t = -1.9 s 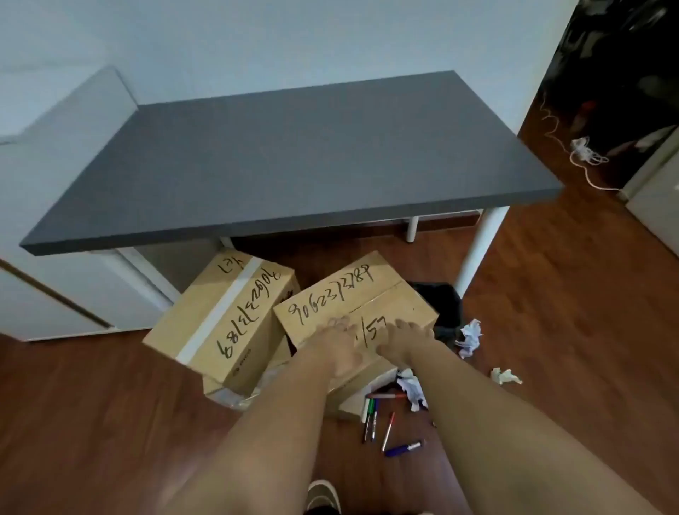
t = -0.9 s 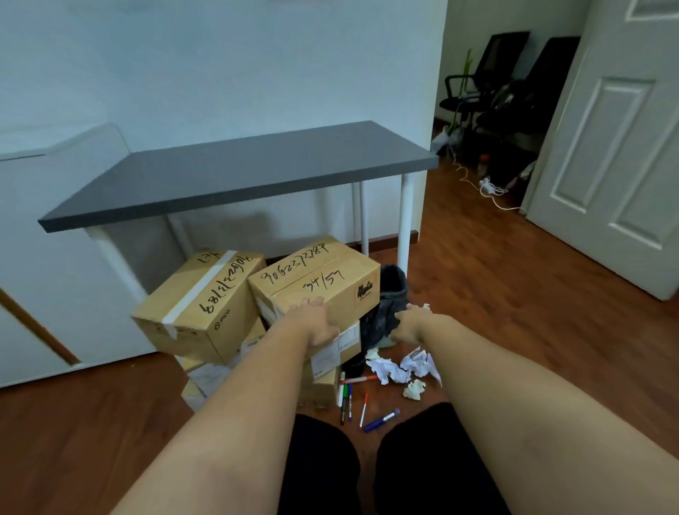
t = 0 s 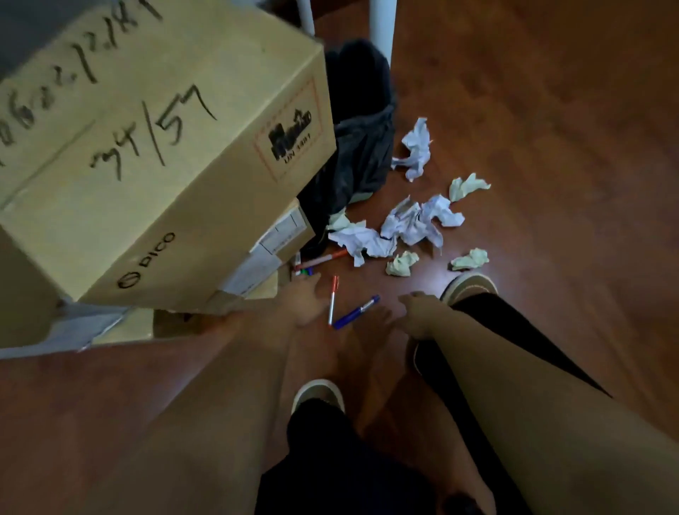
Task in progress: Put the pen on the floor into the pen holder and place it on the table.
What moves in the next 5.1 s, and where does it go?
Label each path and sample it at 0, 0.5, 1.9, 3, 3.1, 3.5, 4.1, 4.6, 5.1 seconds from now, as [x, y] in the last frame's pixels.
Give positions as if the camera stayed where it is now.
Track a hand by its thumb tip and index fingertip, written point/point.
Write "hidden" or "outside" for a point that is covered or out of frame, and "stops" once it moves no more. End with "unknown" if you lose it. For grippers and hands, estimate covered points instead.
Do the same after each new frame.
thick dark blue marker: [355, 312] [355, 312] hidden [376, 338] [380, 336] [387, 326] [425, 272] [404, 274] [404, 274]
thick orange-capped marker: [321, 259] [321, 259] [321, 259] [338, 288] [338, 288] [332, 291] [382, 258] [389, 263] [389, 263]
thin white pen with red cap: [332, 299] [332, 299] [332, 299] [332, 299] [332, 299] [332, 299] [332, 299] [332, 299] [341, 327]
green-capped marker: [302, 274] [302, 274] [302, 274] [302, 274] [302, 274] [302, 274] [302, 274] [302, 274] [314, 292]
blue-capped marker: [310, 272] [310, 272] [310, 272] [310, 272] [310, 272] [310, 272] [310, 272] [310, 272] [321, 297]
left hand: [340, 296]/[325, 282] [317, 255]/[327, 254] [378, 282]/[377, 271] [333, 298]/[333, 293] [338, 301]/[338, 296] [338, 314]/[339, 309] [384, 258]/[379, 235] [319, 309]/[312, 284] [328, 310]/[323, 295]
right hand: [395, 311]/[399, 295] [375, 301]/[374, 300] [395, 317]/[394, 314] [374, 337]/[383, 328] [378, 336]/[390, 324] [386, 325]/[389, 323] [421, 266]/[420, 270] [373, 309]/[370, 307] [342, 317]/[340, 310]

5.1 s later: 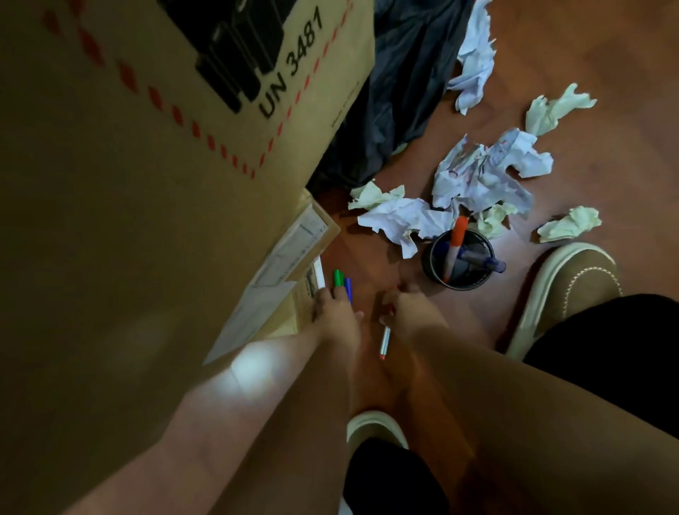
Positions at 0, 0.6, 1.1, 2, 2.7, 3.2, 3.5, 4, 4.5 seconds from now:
thin white pen with red cap: [386, 334] [439, 322] [444, 324] [413, 280] [595, 312] [637, 268] [666, 237] [565, 234] hidden
green-capped marker: [338, 281] [349, 283] [358, 248] [351, 267] [422, 232] [456, 234] [495, 228] hidden hidden
blue-capped marker: [349, 289] [353, 292] [347, 250] [350, 273] [412, 237] [448, 245] stops
white highlighter with yellow-green tip: [319, 274] [319, 274] [329, 256] [396, 274] [529, 290] [522, 239] hidden hidden hidden
left hand: [362, 307]/[352, 286] [354, 308]/[340, 300] [351, 266]/[338, 270] [351, 284]/[347, 279] [434, 250]/[417, 225] [435, 249]/[440, 226] [460, 235]/[462, 219] [419, 228]/[424, 234] [429, 232]/[450, 245]
right hand: [385, 319]/[379, 308] [418, 316]/[411, 304] [418, 316]/[411, 301] [395, 297]/[403, 293] [492, 299]/[491, 308] [486, 228]/[472, 227] [561, 176]/[542, 169] [521, 212]/[485, 212] [482, 236]/[482, 226]

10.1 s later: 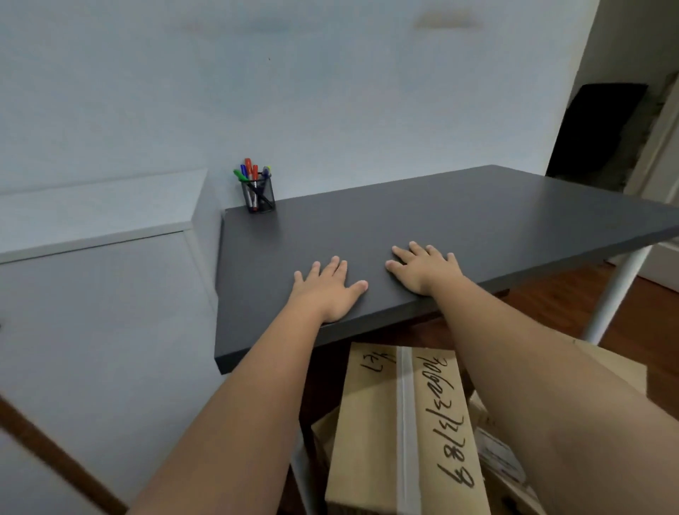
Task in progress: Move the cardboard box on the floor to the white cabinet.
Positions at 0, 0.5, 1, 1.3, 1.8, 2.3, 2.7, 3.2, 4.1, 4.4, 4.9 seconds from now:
cardboard box with white tape: [405, 430] [405, 430] [407, 447] [410, 462] outside outside hidden [13, 319] [64, 180] [50, 170] outside
left hand: [363, 279]/[343, 259] [376, 343]/[356, 300] [367, 485]/[345, 488] [387, 513]/[350, 502] outside unknown
right hand: [389, 261]/[395, 246] [436, 298]/[440, 270] [443, 485]/[459, 459] [464, 506]/[462, 462] outside outside outside [214, 314]/[175, 192] [144, 206]/[173, 146] [131, 200]/[156, 148] [29, 227]/[41, 182]

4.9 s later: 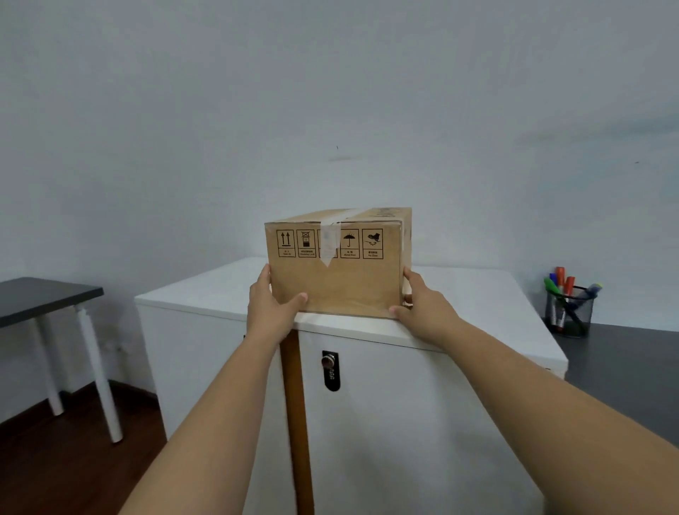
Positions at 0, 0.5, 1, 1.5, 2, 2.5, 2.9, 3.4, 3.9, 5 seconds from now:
cardboard box with white tape: [338, 262] [225, 249] [196, 244] [205, 248] stops
left hand: [306, 292]/[272, 262] [224, 278]/[194, 256] [201, 272]/[178, 258] [213, 271]/[218, 267] [527, 322]/[536, 300] unknown
right hand: [392, 307]/[406, 268] [293, 289]/[305, 255] [259, 281]/[275, 259] [308, 291]/[316, 295] [628, 383]/[628, 383] unknown

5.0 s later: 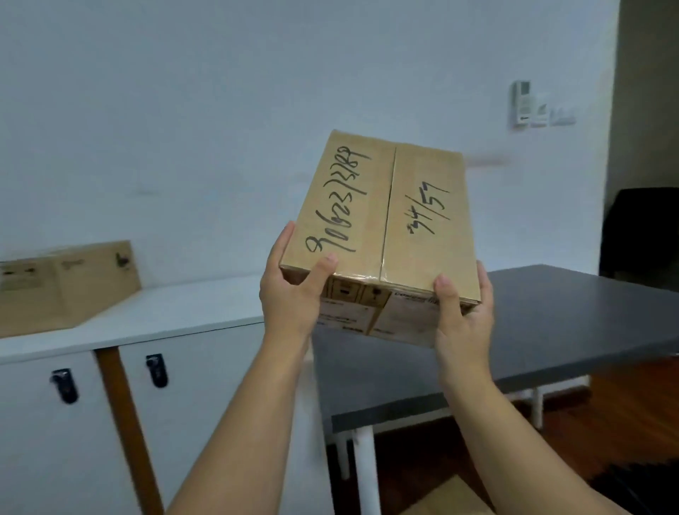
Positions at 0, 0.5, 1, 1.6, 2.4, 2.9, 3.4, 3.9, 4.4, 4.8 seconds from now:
cardboard box marked 34/57: [382, 234] [143, 300] [96, 287] [100, 279] [89, 279] [89, 279] hidden hidden hidden hidden
plain-topped cardboard box with shipping labels: [451, 499] [451, 499] [451, 499] [451, 499] [451, 499] [451, 499] [451, 499] outside outside outside
left hand: [337, 255]/[295, 222] [94, 273]/[52, 266] [55, 318]/[17, 296] [83, 330]/[58, 311] [276, 263]/[265, 241] [493, 340]/[492, 302] [508, 487]/[489, 460] outside outside outside
right hand: [441, 276]/[476, 256] [200, 292]/[236, 246] [171, 311]/[184, 277] [161, 306]/[178, 298] [332, 263]/[342, 268] [533, 311]/[546, 319] [625, 509]/outside outside outside outside

